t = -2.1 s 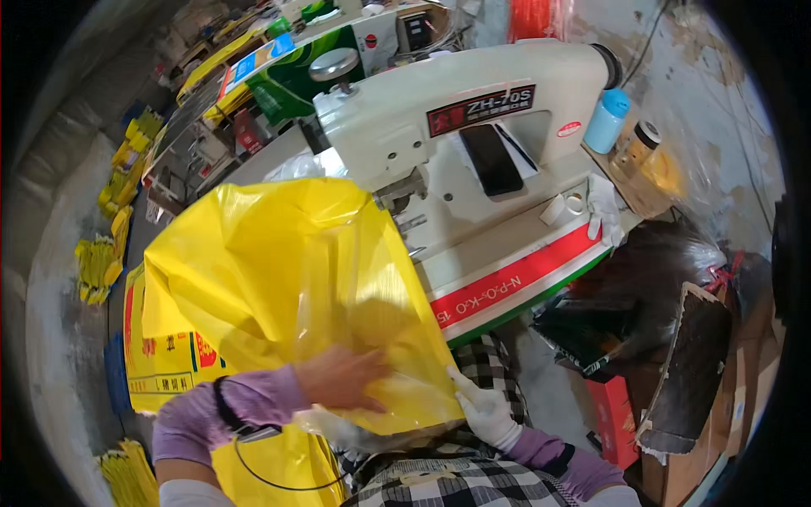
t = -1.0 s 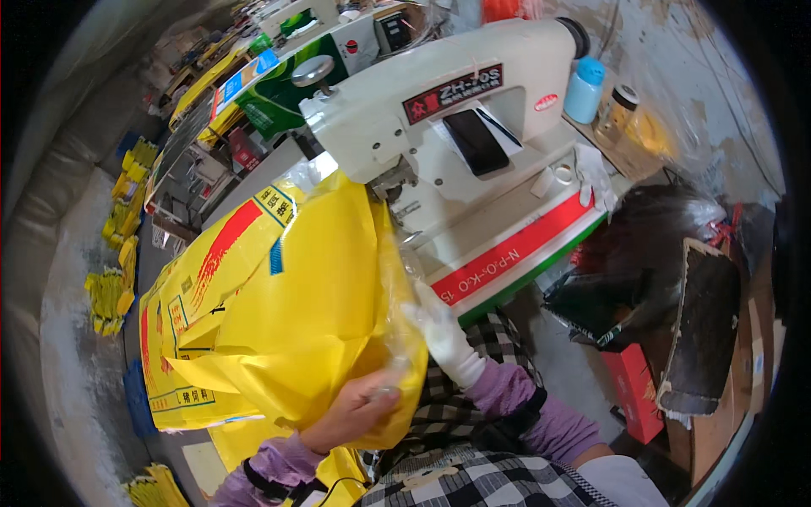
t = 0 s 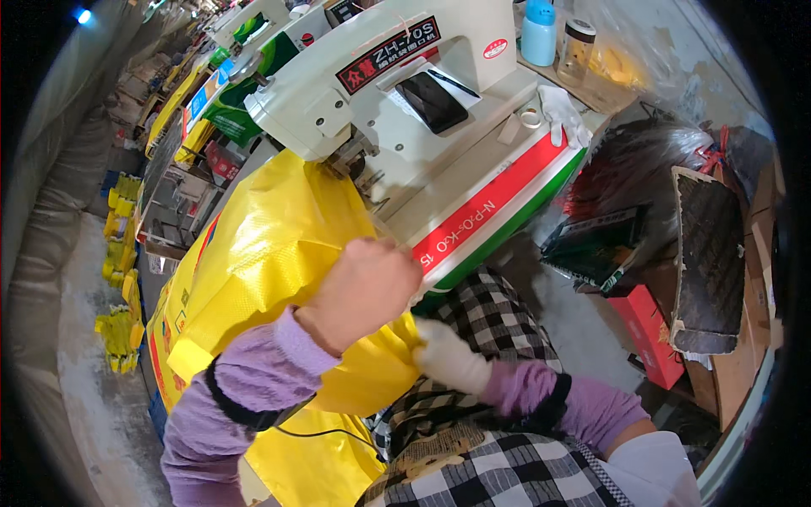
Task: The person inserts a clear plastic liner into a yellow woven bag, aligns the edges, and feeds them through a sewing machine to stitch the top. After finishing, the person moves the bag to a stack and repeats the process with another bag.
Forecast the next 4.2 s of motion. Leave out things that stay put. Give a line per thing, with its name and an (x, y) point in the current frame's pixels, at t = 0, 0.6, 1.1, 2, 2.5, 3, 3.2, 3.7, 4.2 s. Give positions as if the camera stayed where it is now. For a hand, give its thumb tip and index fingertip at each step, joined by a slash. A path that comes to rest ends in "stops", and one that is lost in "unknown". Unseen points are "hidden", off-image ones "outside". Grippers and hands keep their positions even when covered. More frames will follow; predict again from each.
yellow woven bag with clear liner: (285, 260) (313, 296) (296, 259) (297, 277) (288, 297) (290, 271) (270, 256) (291, 249) (221, 307)
left hand: (405, 289)/(399, 284) (424, 401)/(429, 389) (279, 249)/(258, 231) (319, 344)/(314, 339) (437, 413)/(440, 404) (361, 409)/(377, 393) (322, 396)/(343, 367) (190, 220)/(184, 214) (136, 391)/(135, 377)
right hand: (412, 347)/(392, 328) (410, 329)/(420, 286) (414, 298)/(403, 254) (410, 342)/(402, 328) (397, 311)/(397, 263) (388, 221)/(395, 214) (360, 234)/(351, 197) (391, 324)/(391, 310) (379, 383)/(376, 375)

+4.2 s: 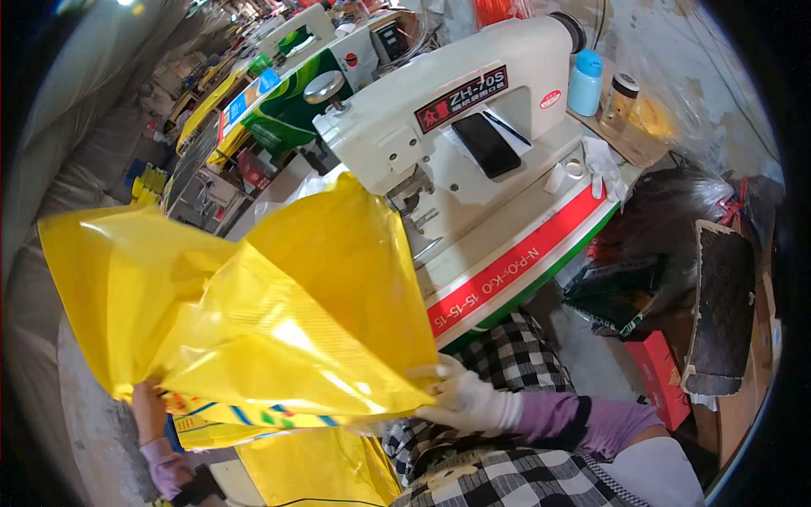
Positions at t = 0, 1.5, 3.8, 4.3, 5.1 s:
yellow woven bag with clear liner: (260, 323) (318, 347) (271, 498) (323, 488) (254, 482)
left hand: (150, 390)/(151, 375) (470, 361)/(477, 334) outside outside (322, 489)/(312, 478)
right hand: (421, 413)/(416, 405) (487, 394)/(484, 389) (348, 426)/(315, 431) (376, 400)/(360, 393) (289, 494)/(275, 489)

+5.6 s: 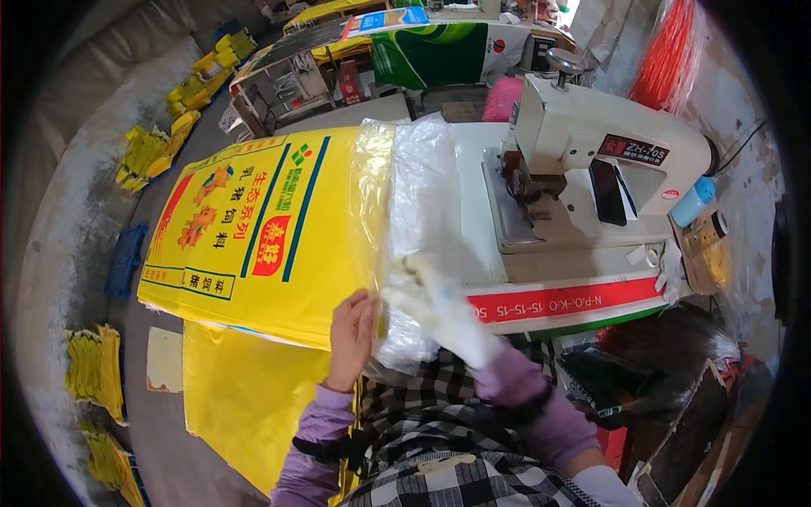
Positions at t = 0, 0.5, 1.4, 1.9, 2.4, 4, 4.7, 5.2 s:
yellow woven bag with clear liner: (260, 234) (258, 233) (259, 235) (254, 256) (250, 287) (283, 264) (429, 268) (406, 233)
left hand: (371, 312)/(372, 300) (372, 309)/(364, 305) (338, 289)/(332, 297) (310, 367)/(305, 370) (260, 450)/(260, 454) (226, 143)/(232, 127) (478, 191)/(498, 193) (471, 294)/(504, 272)
right hand: (393, 307)/(403, 281) (406, 293)/(412, 287) (347, 320)/(345, 309) (344, 349)/(345, 342) (375, 255)/(386, 238) (440, 322)/(430, 300) (535, 408)/(535, 393) (518, 400)/(514, 380)

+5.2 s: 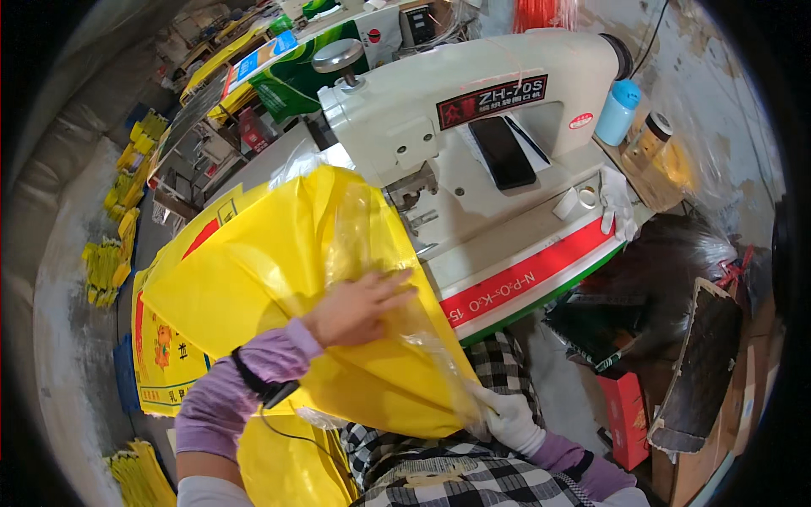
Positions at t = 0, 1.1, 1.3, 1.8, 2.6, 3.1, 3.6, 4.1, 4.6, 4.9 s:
yellow woven bag with clear liner: (304, 292) (290, 300) (288, 311) (275, 318) (305, 323) (335, 333) (334, 330) (310, 251) (335, 298) (314, 313)
left hand: (385, 326)/(410, 292) (377, 443)/(370, 450) (403, 432)/(405, 446) (483, 372)/(476, 369) (444, 406)/(438, 403) (434, 438)/(436, 432) (444, 466)/(467, 442) (358, 397)/(348, 388) (369, 346)/(367, 348) (419, 358)/(402, 353)
right hand: (479, 406)/(467, 389) (413, 295)/(416, 279) (416, 336)/(399, 327) (447, 383)/(439, 373) (435, 425)/(430, 400) (457, 428)/(453, 389) (460, 420)/(464, 370) (425, 286)/(423, 264) (472, 409)/(461, 374) (465, 418)/(455, 400)

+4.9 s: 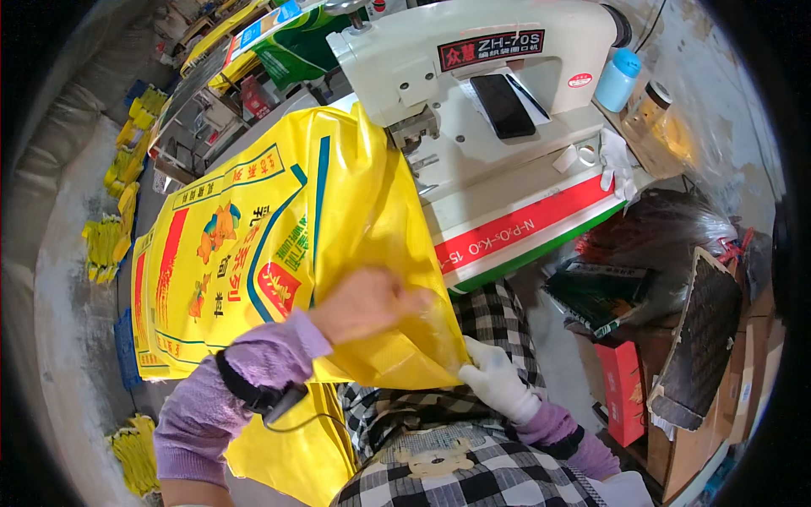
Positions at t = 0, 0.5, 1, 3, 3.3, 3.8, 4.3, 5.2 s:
yellow woven bag with clear liner: (310, 253) (302, 261) (302, 259) (302, 211) (265, 164) (257, 254) (254, 256) (260, 269)
left hand: (416, 301)/(398, 297) (445, 368)/(439, 372) (438, 399)/(436, 395) (192, 187)/(192, 170) (70, 157)/(71, 150) (393, 295)/(414, 248) (393, 225)/(392, 184) (401, 217)/(394, 187)
right hand: (463, 365)/(451, 346) (461, 371)/(456, 373) (441, 343)/(446, 313) (404, 274)/(410, 239) (357, 339)/(354, 318) (414, 396)/(408, 390) (426, 395)/(430, 385) (434, 398)/(436, 389)

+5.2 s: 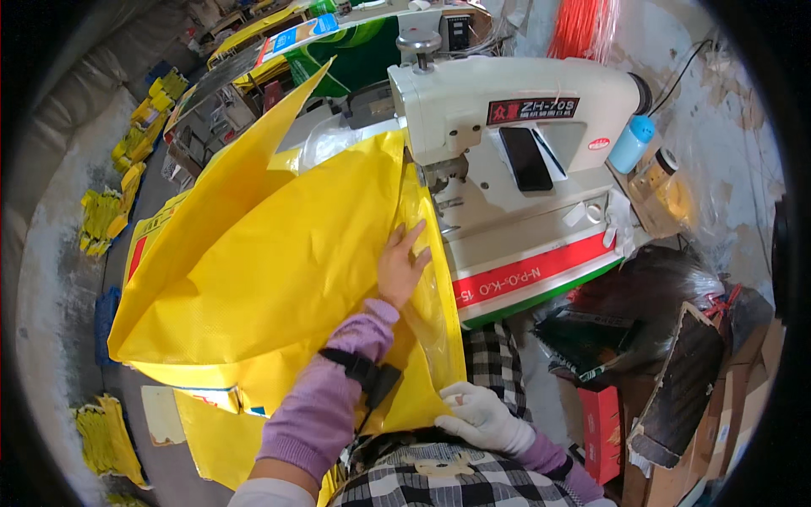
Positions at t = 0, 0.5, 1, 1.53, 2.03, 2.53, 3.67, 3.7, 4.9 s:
yellow woven bag with clear liner: (285, 279) (319, 266) (190, 230) (167, 332) (191, 339) (254, 346) (270, 448) (271, 441) (233, 461)
left hand: (425, 252)/(423, 223) (235, 251)/(226, 187) (146, 310)/(151, 299) (175, 367)/(179, 366) (147, 395)/(151, 393) (260, 467)/(267, 458) outside outside (323, 297)/(320, 294)
right hand: (440, 424)/(441, 416) (471, 378)/(469, 367) (335, 370)/(329, 349) (314, 456)/(303, 446) (286, 486)/(275, 476) (364, 300)/(351, 275) (345, 354)/(339, 346) (339, 354)/(334, 346) (318, 282)/(318, 273)

